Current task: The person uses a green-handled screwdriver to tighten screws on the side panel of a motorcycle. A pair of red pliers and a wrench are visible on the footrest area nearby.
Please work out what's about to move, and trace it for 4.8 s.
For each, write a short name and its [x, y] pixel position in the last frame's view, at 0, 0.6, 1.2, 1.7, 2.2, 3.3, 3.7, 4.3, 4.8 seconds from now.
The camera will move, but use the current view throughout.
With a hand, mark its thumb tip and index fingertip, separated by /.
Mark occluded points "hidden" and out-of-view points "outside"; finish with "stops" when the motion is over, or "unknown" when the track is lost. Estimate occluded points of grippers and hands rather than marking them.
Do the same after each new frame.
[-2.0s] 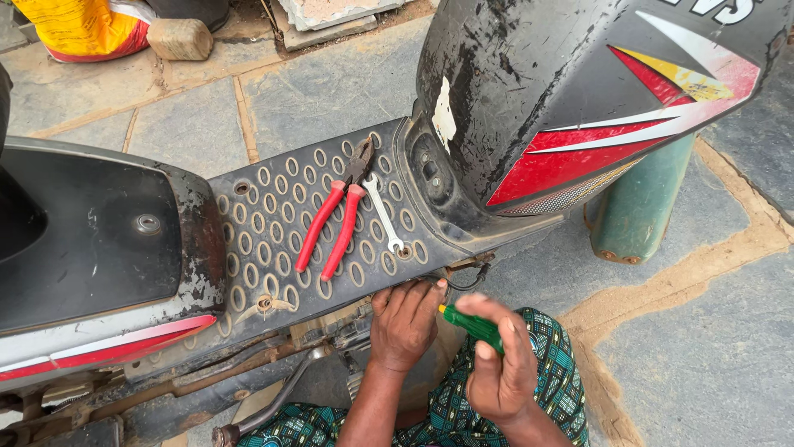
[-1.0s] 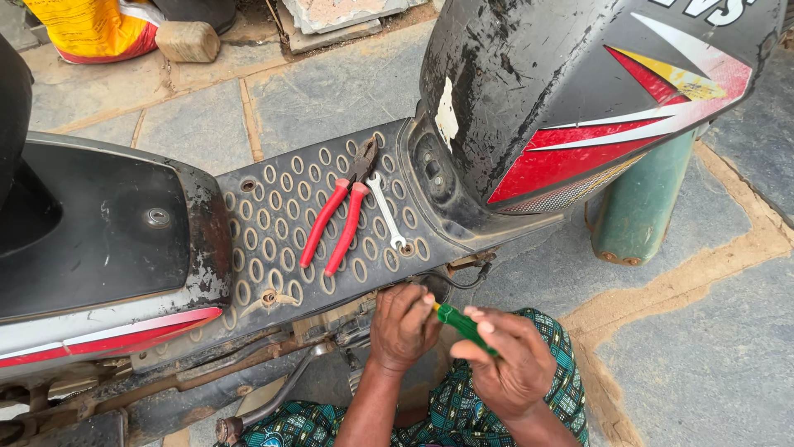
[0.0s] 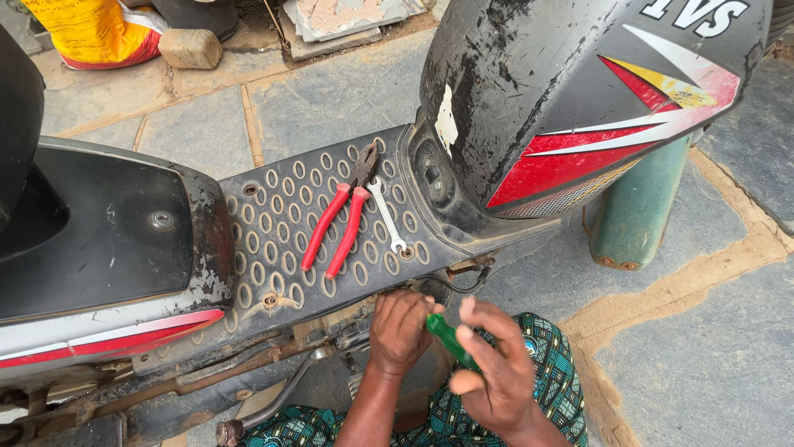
green-handled screwdriver: [447, 335] [453, 331] [453, 355] [374, 385] [331, 405] [266, 394] [268, 385] [276, 373] [270, 372]
left hand: [440, 305]/[429, 298] [431, 311]/[438, 291] [445, 330]/[444, 314] [366, 349]/[356, 337] [340, 367]/[322, 350] [297, 370]/[272, 350] [298, 344]/[292, 322] [297, 379]/[272, 368] [278, 397]/[262, 353]
right hand: [454, 364]/[463, 335] [455, 359]/[472, 334] [452, 374]/[477, 372] [382, 391]/[397, 389] [333, 409]/[338, 420] [261, 427]/[230, 430] [266, 406]/[241, 398] [267, 407]/[262, 394] [258, 428]/[250, 412]

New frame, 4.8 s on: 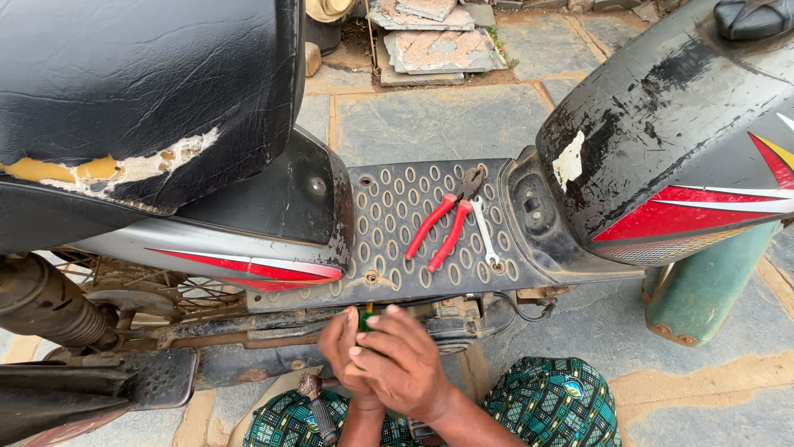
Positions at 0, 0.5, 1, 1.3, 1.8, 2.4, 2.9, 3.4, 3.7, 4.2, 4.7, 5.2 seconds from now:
green-handled screwdriver: [366, 327] [369, 329] [374, 328] [369, 322] [365, 308] [369, 320] [372, 315] [370, 322] [371, 317] [376, 321] [368, 328] [371, 326]
left hand: [367, 350]/[354, 312] [375, 329]/[349, 306] [374, 338]/[364, 317] [380, 330]/[355, 304] [369, 310]/[353, 291] [376, 323]/[364, 308] [372, 326]/[361, 305] [378, 329]/[364, 318] [375, 328]/[350, 318] [376, 335]/[363, 315] stops
right hand: [351, 371]/[355, 352] [361, 361]/[371, 344] [355, 363]/[376, 337] [367, 353]/[369, 332] [362, 338]/[367, 323] [369, 352]/[362, 331] [360, 360]/[364, 339] [362, 361]/[368, 339] [371, 361]/[361, 341] [357, 369]/[362, 348] [359, 370]/[361, 348] [353, 376]/[360, 351]

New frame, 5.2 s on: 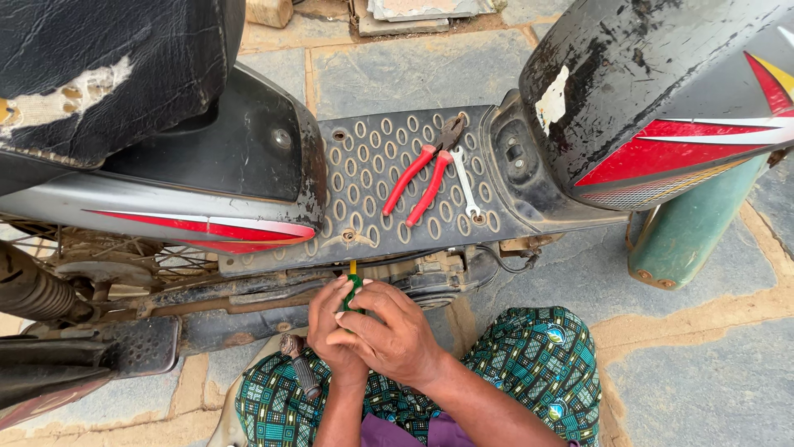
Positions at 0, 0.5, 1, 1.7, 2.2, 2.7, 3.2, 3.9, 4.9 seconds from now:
green-handled screwdriver: [351, 291] [343, 298] [348, 299] [357, 286] [356, 292] [363, 289] [366, 303] [366, 309] [297, 299]
left hand: [355, 300]/[349, 285] [352, 301]/[337, 287] [356, 301]/[349, 285] [362, 294]/[344, 261] [364, 280]/[356, 251] [368, 280]/[361, 258] [379, 276]/[363, 256] [371, 280]/[361, 251] [295, 298]/[288, 262]
right hand: [332, 341]/[338, 316] [343, 333]/[334, 317] [335, 340]/[345, 318] [343, 321]/[342, 305] [345, 315]/[337, 293] [342, 312]/[345, 289] [349, 323]/[344, 314] [349, 316]/[359, 302] [294, 311]/[300, 297]

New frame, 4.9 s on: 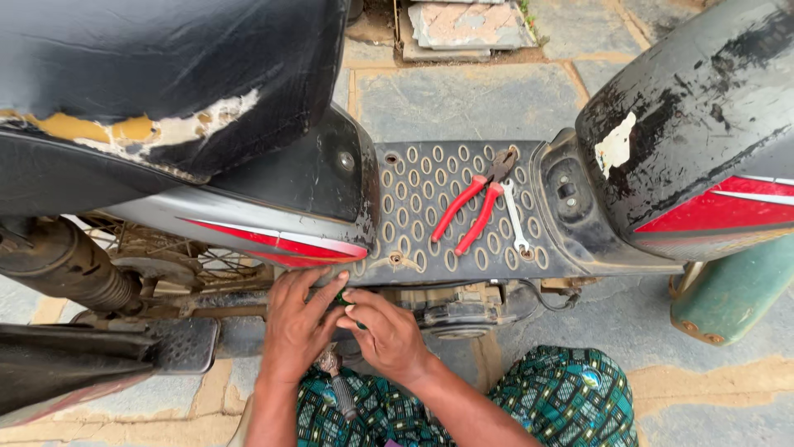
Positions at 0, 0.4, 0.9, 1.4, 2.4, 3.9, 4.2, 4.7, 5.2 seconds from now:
left hand: [342, 309]/[341, 273] [354, 311]/[340, 282] [348, 299]/[341, 293] [352, 290]/[341, 269] [349, 287]/[342, 273] stops
right hand: [344, 322]/[354, 309] [343, 319]/[347, 303] [335, 321]/[353, 306] [338, 317]/[340, 302] [340, 315]/[350, 301] [344, 321]/[349, 307] [339, 333]/[346, 316] [343, 325]/[341, 313] [343, 329]/[341, 319]

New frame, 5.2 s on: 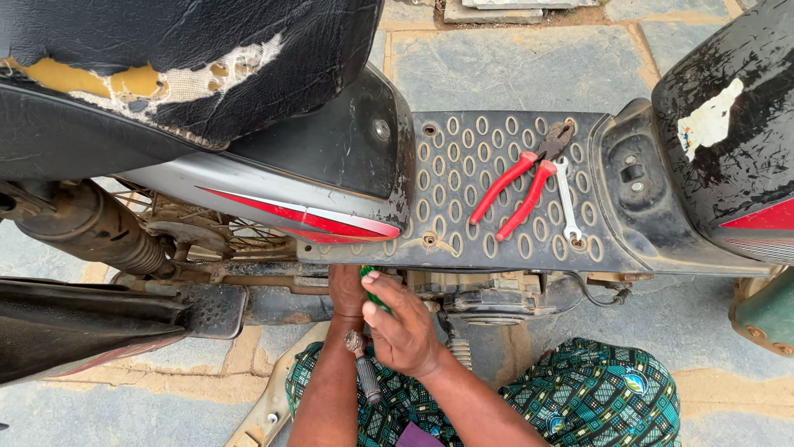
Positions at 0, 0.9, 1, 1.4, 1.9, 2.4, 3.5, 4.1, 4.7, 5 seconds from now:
green-handled screwdriver: [372, 284] [373, 285] [369, 281] [380, 292] [381, 292] [376, 296] [359, 311] [352, 308] [348, 315] [347, 307]
left hand: [371, 264]/[363, 248] [376, 266]/[361, 251] [376, 265]/[360, 248] [376, 267]/[366, 247] [370, 266]/[364, 250] [375, 269]/[366, 254] [381, 288]/[391, 272] [384, 282]/[387, 276] [371, 283]/[379, 273] [346, 277]/[362, 265]
right hand: [366, 314]/[364, 305] [357, 320]/[373, 288] [359, 322]/[368, 299] [361, 311]/[380, 289] [368, 311]/[386, 295] [366, 313]/[366, 304] [345, 331]/[327, 316] [344, 316]/[320, 306] [330, 334]/[308, 328] [343, 321]/[315, 313]

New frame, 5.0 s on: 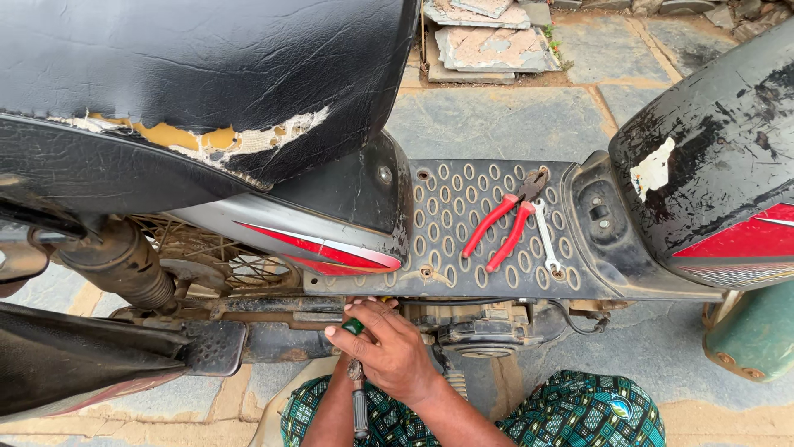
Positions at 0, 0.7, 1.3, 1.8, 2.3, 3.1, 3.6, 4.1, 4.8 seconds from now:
green-handled screwdriver: [357, 323] [367, 320] [379, 316] [373, 323] [384, 325] [373, 326] [372, 325] [398, 339] [413, 339]
left hand: [347, 304]/[361, 292] [380, 304]/[384, 293] [388, 305]/[388, 297] [382, 309]/[385, 294] [402, 310]/[401, 295] [396, 307]/[392, 289] [394, 304]/[390, 283] [408, 317]/[407, 288] [291, 325]/[296, 320]
right hand: [353, 336]/[331, 327] [345, 350]/[340, 334] [356, 341]/[351, 323] [345, 357]/[340, 337] [356, 357]/[365, 335] [361, 349]/[341, 331] [363, 349]/[339, 334] [379, 364]/[369, 356] [395, 357]/[387, 349]

